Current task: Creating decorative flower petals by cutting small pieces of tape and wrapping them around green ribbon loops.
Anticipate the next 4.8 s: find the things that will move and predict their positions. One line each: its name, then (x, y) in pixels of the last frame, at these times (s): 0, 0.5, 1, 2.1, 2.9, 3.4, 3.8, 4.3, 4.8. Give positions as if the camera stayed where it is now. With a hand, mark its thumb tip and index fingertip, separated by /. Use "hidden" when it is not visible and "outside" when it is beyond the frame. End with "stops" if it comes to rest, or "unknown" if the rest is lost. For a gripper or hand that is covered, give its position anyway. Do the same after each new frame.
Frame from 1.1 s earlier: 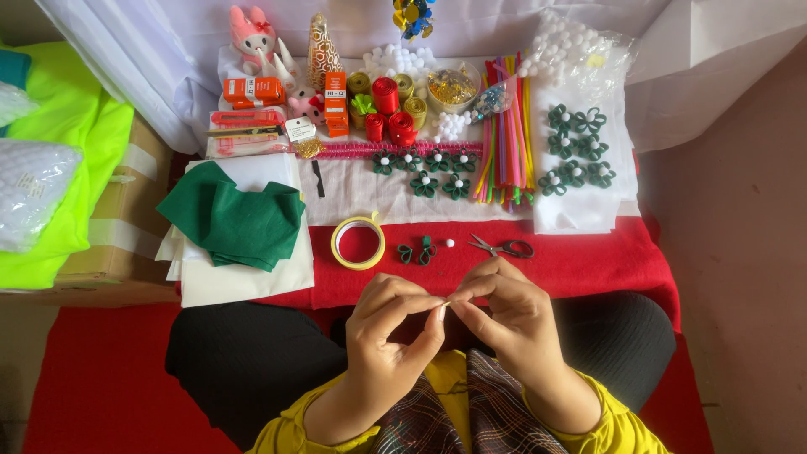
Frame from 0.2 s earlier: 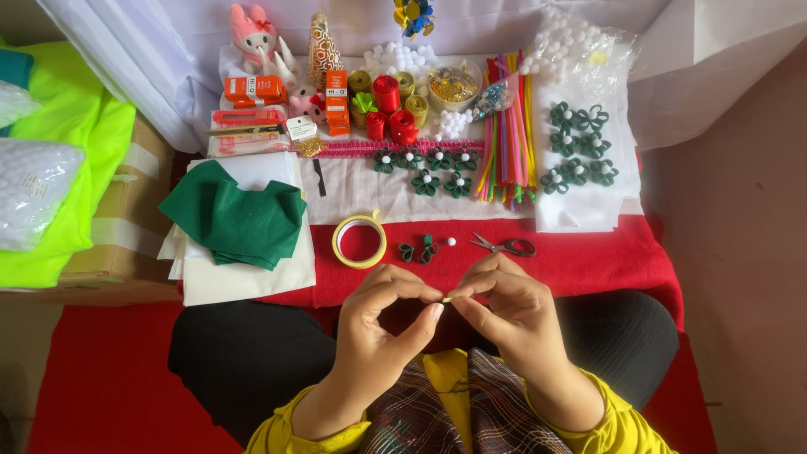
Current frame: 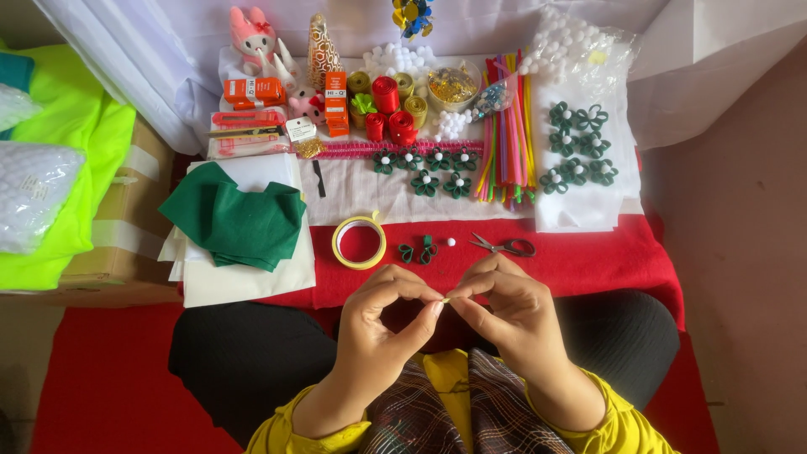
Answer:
small piece of yellow tape: (445, 300) (442, 297) (447, 298) (443, 301) (409, 291) (412, 290) (410, 287) stops
green ribbon loop petal: (425, 256) (425, 256) (425, 256) (425, 256) (424, 257) (431, 255) (438, 255) stops
left hand: (437, 311)/(438, 306) (436, 307)/(432, 302) (440, 309)/(439, 306) (435, 311)/(431, 308) (406, 300)/(404, 295) (409, 299)/(407, 294) (408, 295)/(406, 293) (408, 290)/(406, 290) (404, 290)/(402, 290)
right hand: (459, 308)/(454, 301) (454, 311)/(447, 298) (456, 307)/(455, 304) (454, 311)/(448, 304) (425, 270)/(432, 262) (434, 270)/(437, 266) (448, 266)/(449, 256) (452, 260)/(452, 244) (452, 262)/(448, 236)

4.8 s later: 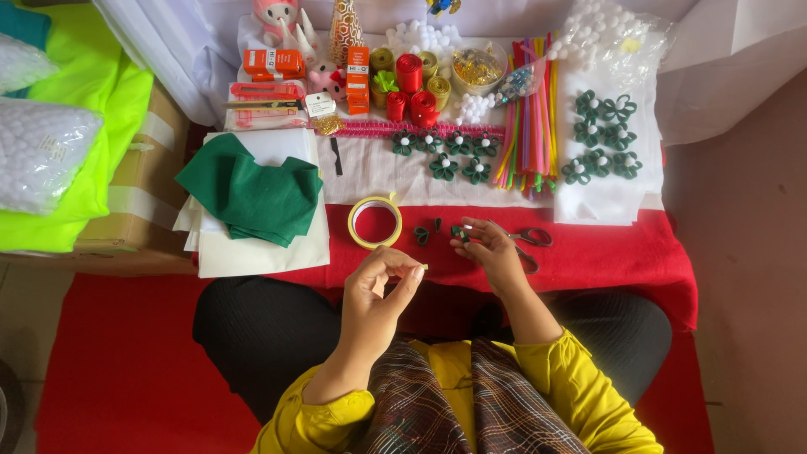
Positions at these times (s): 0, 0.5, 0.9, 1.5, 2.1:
small piece of yellow tape: (425, 266) (425, 267) (450, 282) (468, 311) (468, 323)
green ribbon loop petal: (459, 233) (469, 235) (462, 254) (465, 295) (474, 311)
left hand: (425, 270)/(423, 271) (426, 270)/(426, 270) (446, 290)/(443, 284) (468, 319)/(466, 312) (466, 326)/(464, 318)
right hand: (468, 246)/(465, 219) (470, 246)/(467, 224) (472, 265)/(477, 255) (474, 309)/(480, 291) (475, 319)/(475, 303)

